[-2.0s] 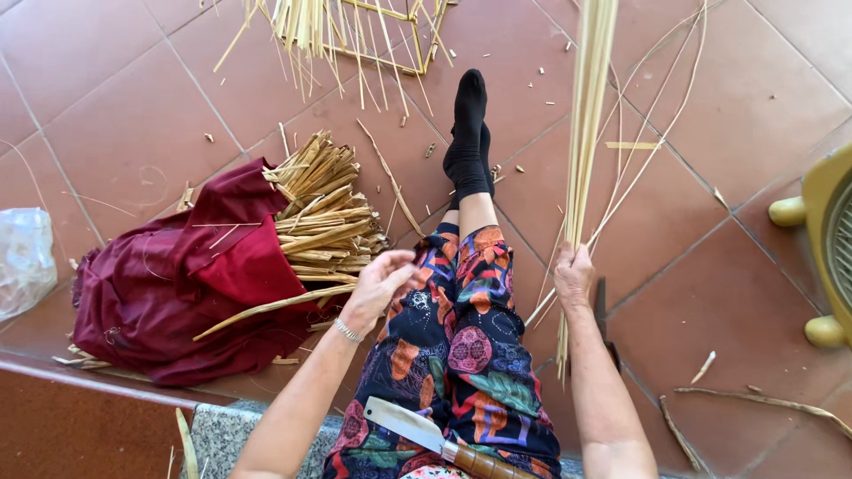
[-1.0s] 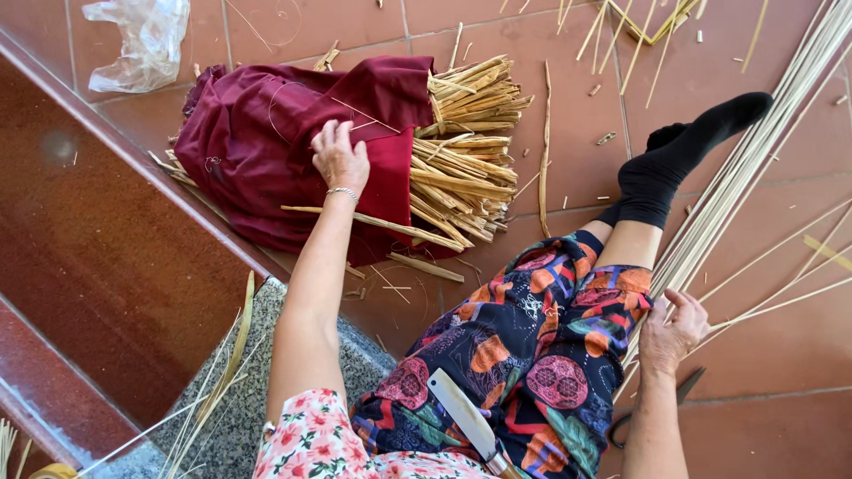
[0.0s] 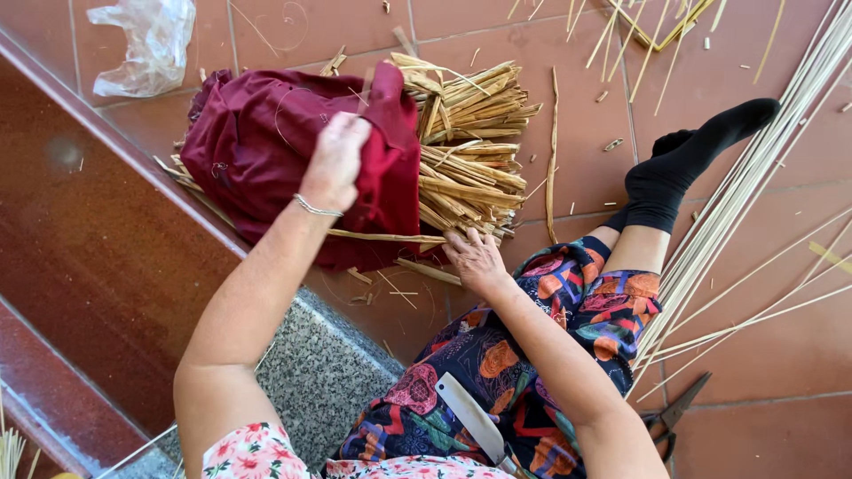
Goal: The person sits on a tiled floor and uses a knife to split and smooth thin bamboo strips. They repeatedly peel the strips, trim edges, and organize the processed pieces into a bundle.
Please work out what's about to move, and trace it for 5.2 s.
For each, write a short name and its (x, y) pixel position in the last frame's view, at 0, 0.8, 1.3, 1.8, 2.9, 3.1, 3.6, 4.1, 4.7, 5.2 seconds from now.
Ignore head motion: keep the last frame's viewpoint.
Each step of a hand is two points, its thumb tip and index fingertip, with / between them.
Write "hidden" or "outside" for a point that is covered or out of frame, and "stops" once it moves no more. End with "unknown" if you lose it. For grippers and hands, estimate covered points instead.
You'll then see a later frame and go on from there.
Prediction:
maroon cloth: (300, 157) (360, 153) (366, 167) (369, 145) (356, 197) (352, 198) (351, 188) (316, 211) (281, 204) (322, 215)
bundle of dried brown reeds: (466, 149) (466, 149) (466, 149) hidden hidden hidden hidden (492, 209) (425, 213) (453, 240)
long dried reed stalk: (386, 237) (409, 254) (409, 254) (409, 254) (409, 254) (409, 254) (409, 254) (409, 254) hidden hidden
flat dried reed piece: (248, 343) (248, 343) (248, 343) (248, 343) (248, 343) (248, 343) (248, 343) (248, 343) (248, 343) (259, 295)
left hand: (367, 120)/(374, 118) (440, 124)/(440, 106) (445, 85)/(443, 78) (441, 72)/(429, 55) (446, 165)/(417, 181) (443, 168)/(417, 182) (482, 162)/(471, 140) (496, 264)/(498, 240) (415, 289)/(424, 255) (265, 307)/(251, 305)
right hand: (460, 261)/(443, 245) (495, 227)/(493, 220) (492, 267)/(484, 242) (514, 235)/(514, 219) (446, 276)/(447, 250) (449, 279)/(450, 253) (467, 293)/(465, 288) (514, 299)/(501, 289) (542, 368)/(532, 348) (521, 443)/(538, 408)

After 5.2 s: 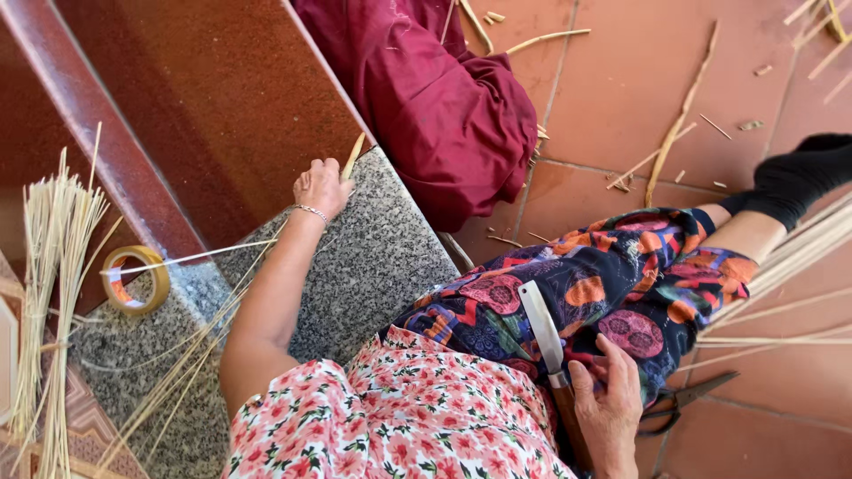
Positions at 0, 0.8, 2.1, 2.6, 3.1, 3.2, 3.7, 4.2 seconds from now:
bundle of long bamboo strips: (799, 253) (799, 253) (837, 218) (812, 259) outside outside outside (809, 218)
wooden-handled knife: (555, 366) (590, 399) (559, 374) stops
flat dried reed piece: (346, 166) (428, 171) (407, 191) stops
left hand: (346, 181)/(334, 175) (454, 200)/(454, 197) (482, 226)/(493, 213) (537, 233)/(549, 226) (593, 261)/(603, 256) (590, 261)/(600, 256) (601, 230)/(606, 227) (667, 66)/(683, 32)
right hand: (574, 362)/(601, 337) (630, 426)/(659, 409) (756, 325)/(804, 334) (764, 337)/(760, 336) outside outside outside outside

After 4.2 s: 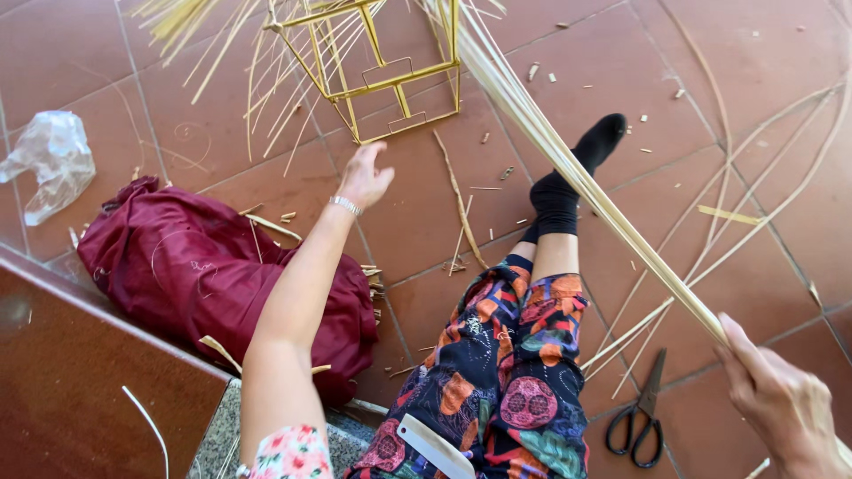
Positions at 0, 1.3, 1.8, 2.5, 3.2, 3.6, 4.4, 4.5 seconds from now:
bundle of long bamboo strips: (592, 193) (753, 202) (710, 165) (441, 127) (147, 331) (239, 365) (184, 208) (187, 225)
yellow wire frame with bamboo strips: (373, 53) (286, 134) (294, 133) (302, 131) (319, 150) stops
left hand: (392, 170)/(385, 145) (321, 226)/(291, 212) (337, 235)/(319, 225) (379, 244)/(346, 210) (244, 337)/(268, 295) (250, 336)/(264, 332) (157, 195)/(179, 196) (155, 206)/(170, 208)
right hand: (720, 350)/(724, 316) (697, 403)/(710, 376) (658, 382)/(666, 351) (514, 320)/(512, 280) (406, 323)/(377, 309) (393, 317)/(358, 305) (436, 409)/(438, 390) (449, 415)/(453, 401)

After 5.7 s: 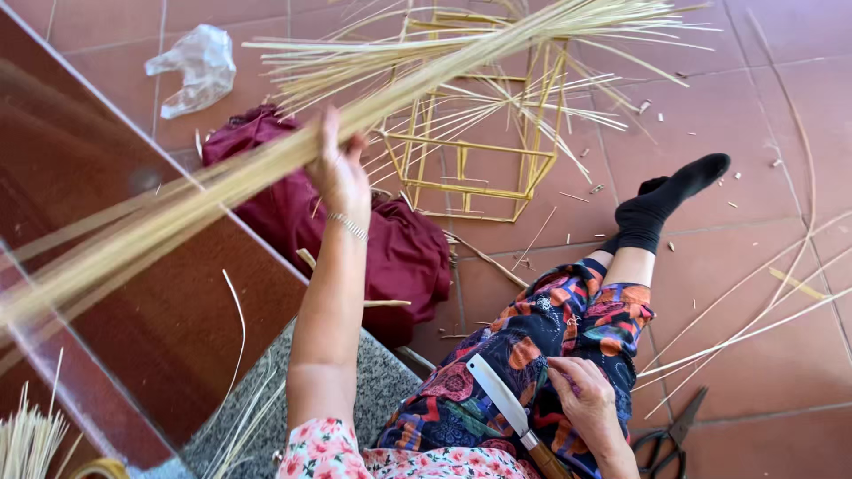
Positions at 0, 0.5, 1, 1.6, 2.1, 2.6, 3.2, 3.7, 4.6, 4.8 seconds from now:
bundle of long bamboo strips: (319, 140) (410, 127) (387, 192) stops
wooden-handled knife: (524, 430) (524, 430) (524, 430) (533, 429) (556, 423) (577, 418) (679, 437) (662, 430) outside outside
single thin bamboo strip: hidden hidden hidden hidden hidden hidden (362, 246) (396, 263) (718, 343) (779, 335)
left hand: (329, 118)/(331, 122) (331, 140)/(348, 142) (407, 159)/(404, 159) (414, 135)/(413, 133) (418, 122)/(419, 119) (335, 160)/(327, 164) (394, 255)/(383, 251) (408, 274)/(394, 264) (717, 309)/(704, 284) (768, 357)/(779, 331)
right hand: (551, 372)/(551, 360) (675, 379)/(671, 370) (668, 396)/(673, 390) (531, 458)/(554, 407) (555, 446)/(568, 415) (584, 431)/(572, 415) (698, 440)/(683, 403) (686, 432)/(664, 388) outside outside

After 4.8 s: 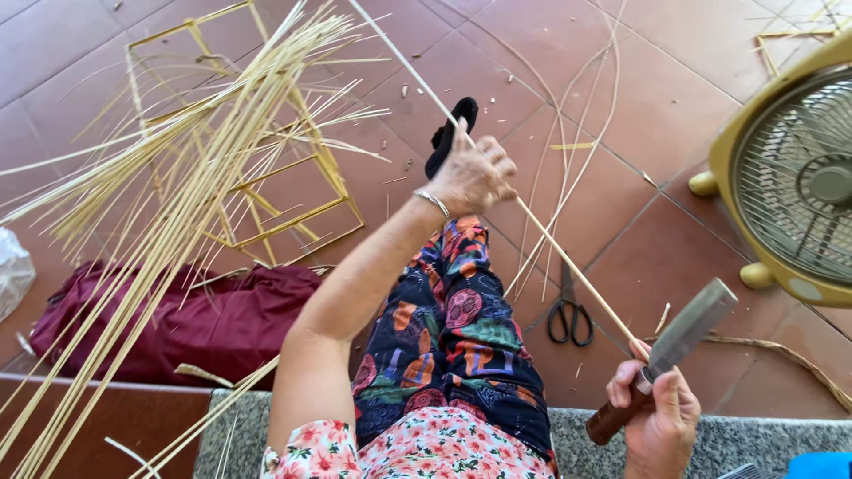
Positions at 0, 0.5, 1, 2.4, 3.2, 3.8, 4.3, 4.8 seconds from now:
wooden-handled knife: (655, 369) (624, 328) (618, 350) (600, 358) (617, 365) (609, 358) (615, 361) (662, 377)
single thin bamboo strip: (499, 180) (481, 168) (486, 163) (484, 172) (489, 185) (504, 199) (534, 243) (576, 290)
left hand: (513, 198)/(508, 178) (594, 285)/(603, 281) (593, 298)/(602, 292) (587, 319)/(583, 315) (568, 305)/(562, 297) (576, 325)/(582, 288) (565, 310)/(559, 302) (539, 262)/(538, 254)
right hand: (677, 378)/(641, 346) (654, 341)/(625, 295) (645, 358)/(616, 306) (622, 371)/(590, 323) (641, 383)/(590, 308) (638, 382)/(599, 310) (633, 380)/(598, 310) (676, 396)/(623, 321)

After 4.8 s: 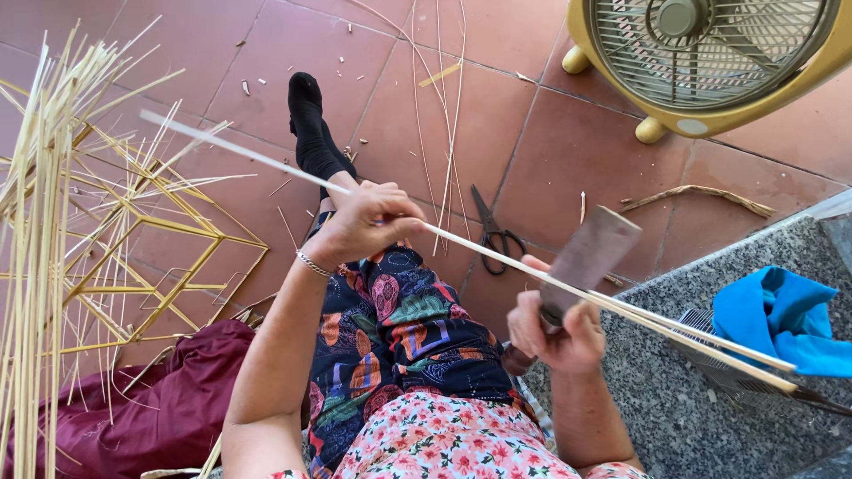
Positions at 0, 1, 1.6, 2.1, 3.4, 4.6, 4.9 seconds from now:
wooden-handled knife: (566, 293) (562, 283) (496, 253) (472, 192) (549, 146) (314, 93) (290, 98)
single thin bamboo strip: (466, 243) (470, 234) (487, 237) (527, 168) (490, 119) (235, 76) (226, 86)
left hand: (425, 230)/(424, 222) (425, 217)/(423, 213) (456, 223)/(448, 222) (511, 197)/(528, 154) (34, 17)/(84, 36) unknown
right hand: (579, 308)/(518, 254) (582, 282)/(524, 245) (512, 250)/(472, 218) (489, 178)/(474, 179) (586, 126)/(532, 94) (250, 28)/(252, 73) (223, 28)/(223, 73)

